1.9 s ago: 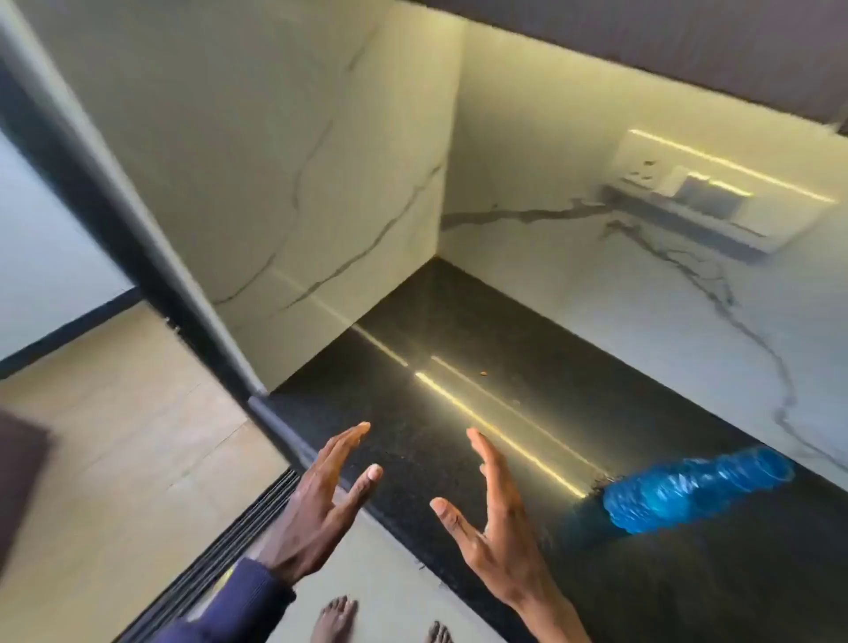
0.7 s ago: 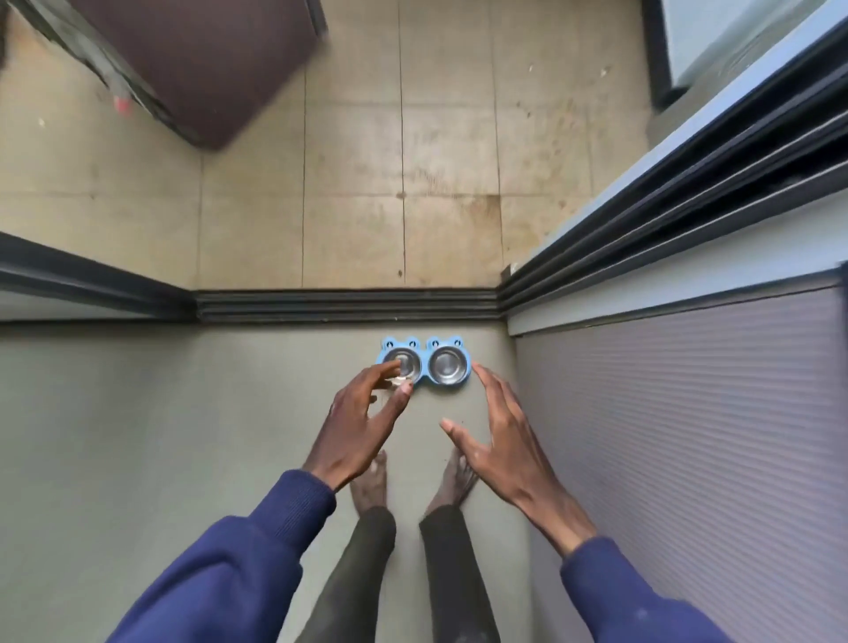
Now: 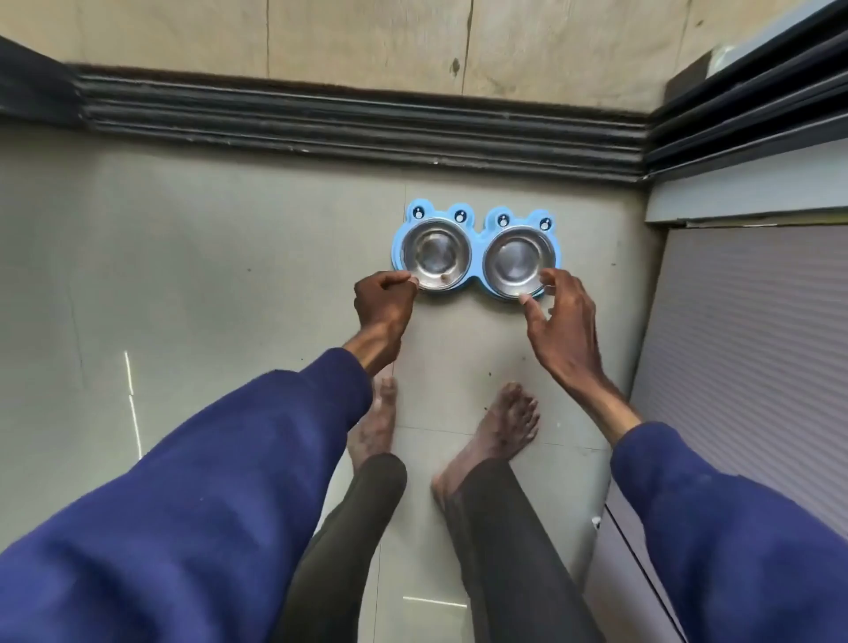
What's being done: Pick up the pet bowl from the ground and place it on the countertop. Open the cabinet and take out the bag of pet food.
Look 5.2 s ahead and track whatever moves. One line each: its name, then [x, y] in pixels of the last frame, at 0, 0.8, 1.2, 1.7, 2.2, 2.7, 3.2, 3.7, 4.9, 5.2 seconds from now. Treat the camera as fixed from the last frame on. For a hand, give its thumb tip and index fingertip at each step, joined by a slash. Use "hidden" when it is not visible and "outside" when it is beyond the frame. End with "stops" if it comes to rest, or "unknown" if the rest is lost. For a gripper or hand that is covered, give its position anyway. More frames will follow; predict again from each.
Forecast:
small steel pet bowl: [436, 253] [419, 279] [335, 397] hidden hidden hidden hidden hidden hidden hidden
small steel pet bowl: [518, 261] [521, 279] [567, 378] hidden hidden hidden hidden hidden hidden hidden
left hand: [416, 285]/[411, 280] [405, 299]/[394, 289] [335, 394]/[303, 385] unknown
right hand: [524, 300]/[539, 276] [552, 298]/[562, 274] [620, 409]/[625, 372] unknown

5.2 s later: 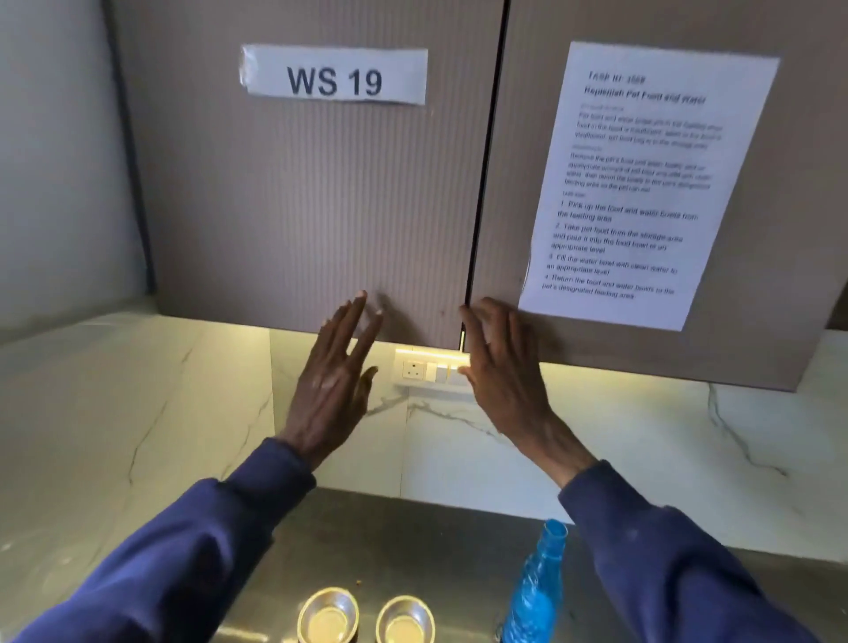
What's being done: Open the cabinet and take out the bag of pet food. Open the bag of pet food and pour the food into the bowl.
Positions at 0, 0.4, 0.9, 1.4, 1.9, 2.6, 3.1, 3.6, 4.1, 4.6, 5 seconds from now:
brown cabinet door with paper sheet: [656, 186] [686, 142] [778, 124] outside outside outside outside outside hidden hidden hidden
red and black pet food bag: hidden hidden [586, 246] [586, 246] [586, 246] [596, 253] [589, 268] [485, 451] outside outside outside
left hand: [369, 372]/[371, 314] [350, 378]/[371, 308] [391, 322]/[397, 267] [446, 292]/[445, 242] [450, 293]/[448, 243] [453, 291]/[453, 241] [454, 321]/[444, 268] [410, 371]/[466, 382] [365, 573]/[405, 591] outside/[384, 636] outside
right hand: [469, 375]/[470, 315] [482, 342]/[454, 315] [542, 412]/[554, 434] [640, 450]/[733, 357] [594, 299]/[677, 250] [623, 220]/[624, 243] [660, 226]/[650, 242] [543, 420]/[535, 418] [445, 616]/[446, 610] outside outside

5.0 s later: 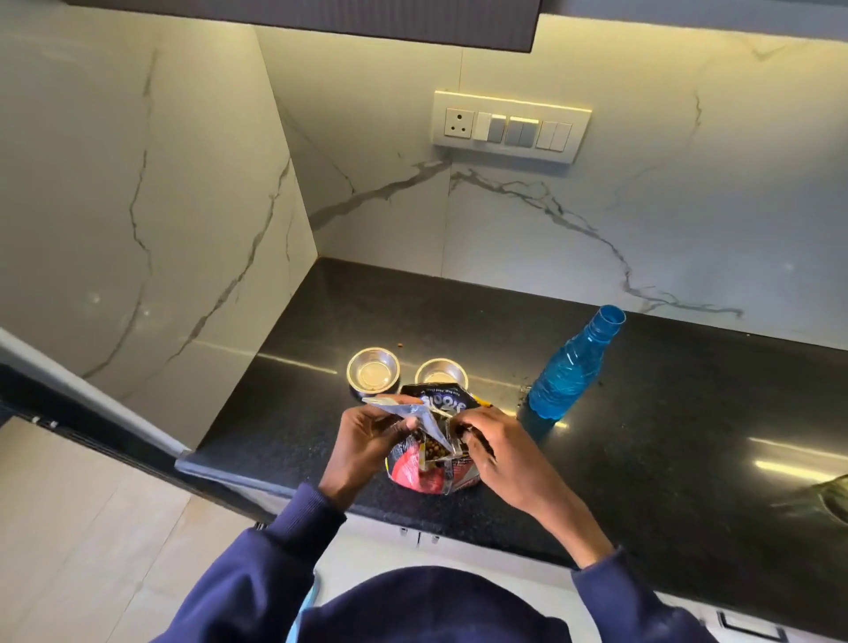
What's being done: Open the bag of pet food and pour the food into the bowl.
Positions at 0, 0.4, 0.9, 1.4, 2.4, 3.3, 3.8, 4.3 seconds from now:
left hand: [412, 426]/[415, 408] [425, 461]/[440, 458] [423, 435]/[394, 407] [392, 435]/[381, 419] [393, 397]/[401, 407] [393, 398]/[401, 404] [395, 391]/[400, 401] [431, 407]/[435, 388]
right hand: [467, 435]/[453, 414] [472, 461]/[469, 454] [502, 452]/[481, 437] [437, 427]/[432, 410] [452, 431]/[435, 397] [443, 432]/[426, 403] [445, 428]/[445, 417] [439, 391]/[436, 393]

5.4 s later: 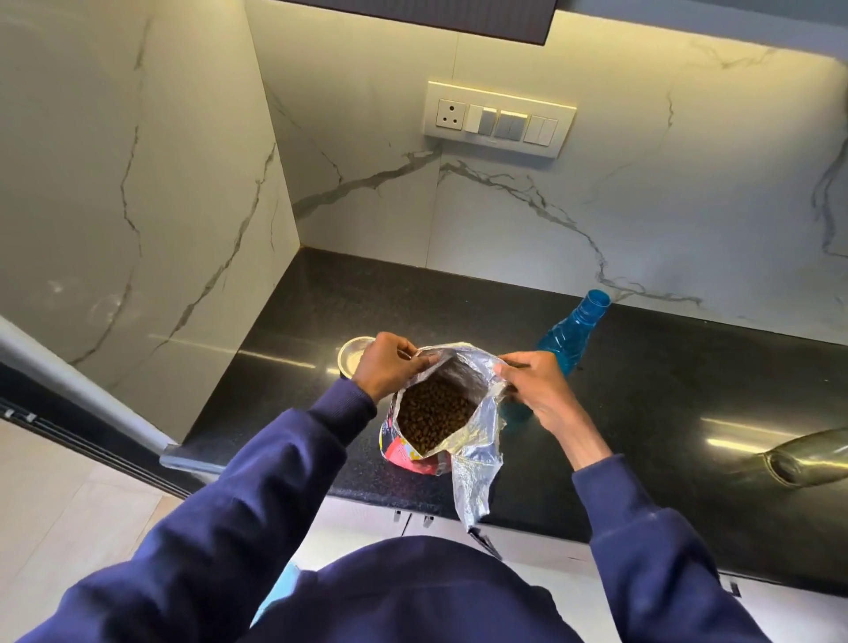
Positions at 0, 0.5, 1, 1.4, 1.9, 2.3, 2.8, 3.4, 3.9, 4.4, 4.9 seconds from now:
red and black pet food bag: [441, 411] [445, 414] [442, 426] [441, 422] [442, 429] [440, 421] stops
left hand: [437, 360]/[423, 368] [412, 359]/[405, 377] [403, 372]/[407, 378] [409, 364]/[417, 388] [401, 382]/[402, 400] [409, 411]/[392, 430] [406, 432]/[406, 429] [392, 434]/[400, 422] [392, 433]/[399, 421] [386, 426]/[403, 416] [400, 405]/[375, 395]
right hand: [493, 368]/[489, 368] [501, 390]/[496, 385] [493, 393]/[480, 388] [489, 373]/[484, 394] [496, 386]/[508, 415] [478, 418]/[497, 419] [467, 424]/[482, 422] [477, 433]/[480, 428] [489, 424]/[485, 428] [487, 433]/[481, 420] [476, 402]/[499, 385]

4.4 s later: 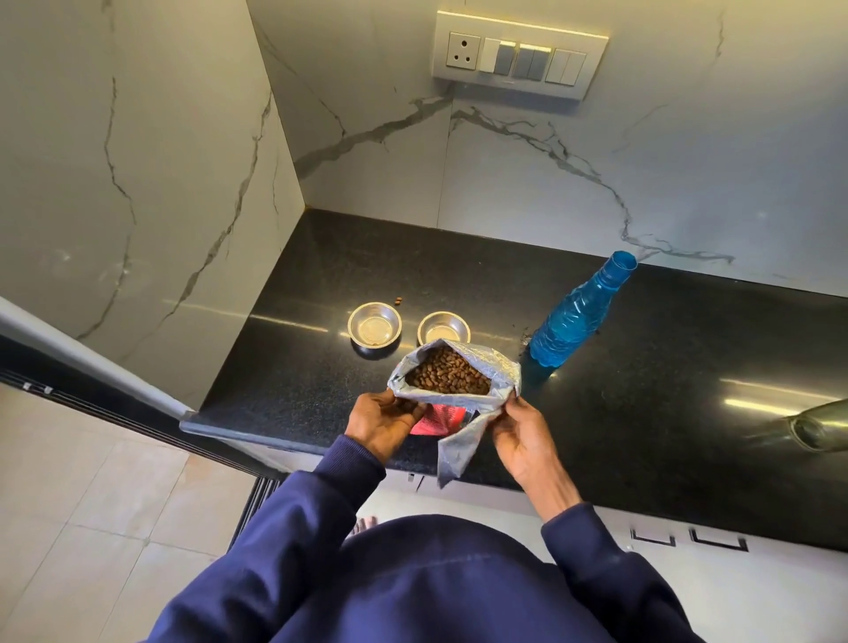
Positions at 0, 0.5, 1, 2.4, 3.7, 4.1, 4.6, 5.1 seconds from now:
red and black pet food bag: [450, 388] [446, 389] [447, 391] [453, 385] [447, 382] [439, 369] [411, 359] [408, 354]
left hand: [398, 395]/[415, 385] [411, 375]/[386, 365] [393, 373]/[410, 351] [394, 364]/[413, 343] [398, 373]/[399, 360] [417, 408]/[407, 354] [399, 380]/[401, 339] [395, 373]/[403, 340]
right hand: [501, 402]/[494, 388] [489, 371]/[514, 353] [524, 373]/[505, 354] [501, 380]/[485, 364] [491, 404]/[492, 371] [477, 376]/[480, 361] [430, 340]/[436, 334] [418, 326]/[435, 323]

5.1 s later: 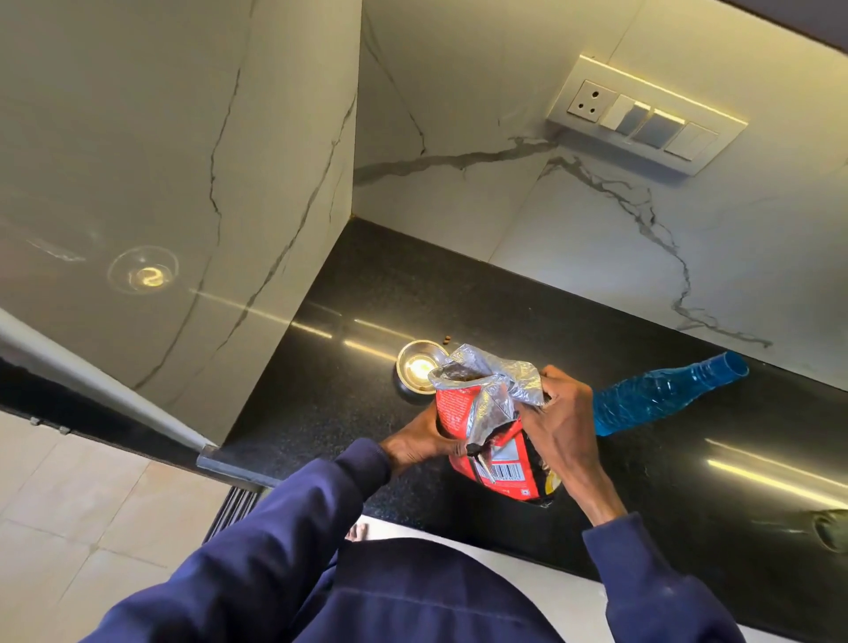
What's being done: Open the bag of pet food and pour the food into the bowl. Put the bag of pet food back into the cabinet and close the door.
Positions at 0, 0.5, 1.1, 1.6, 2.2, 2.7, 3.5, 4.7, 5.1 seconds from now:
red and black pet food bag: [493, 427] [485, 416] [482, 412] [480, 410] [479, 411] [479, 410] [487, 417] [541, 453] [553, 461]
left hand: [485, 452]/[476, 401] [477, 440]/[477, 401] [472, 433]/[477, 406] [467, 430]/[475, 403] [466, 433]/[471, 408] [458, 431]/[466, 409] [468, 440]/[475, 410] [504, 414]/[501, 414] [535, 436]/[538, 441]
right hand: [509, 398]/[528, 397] [497, 380]/[513, 379] [488, 370]/[501, 370] [484, 369]/[495, 371] [482, 368]/[493, 373] [475, 363]/[486, 365] [486, 373]/[501, 368] [616, 486]/[614, 440] [596, 459]/[607, 442]

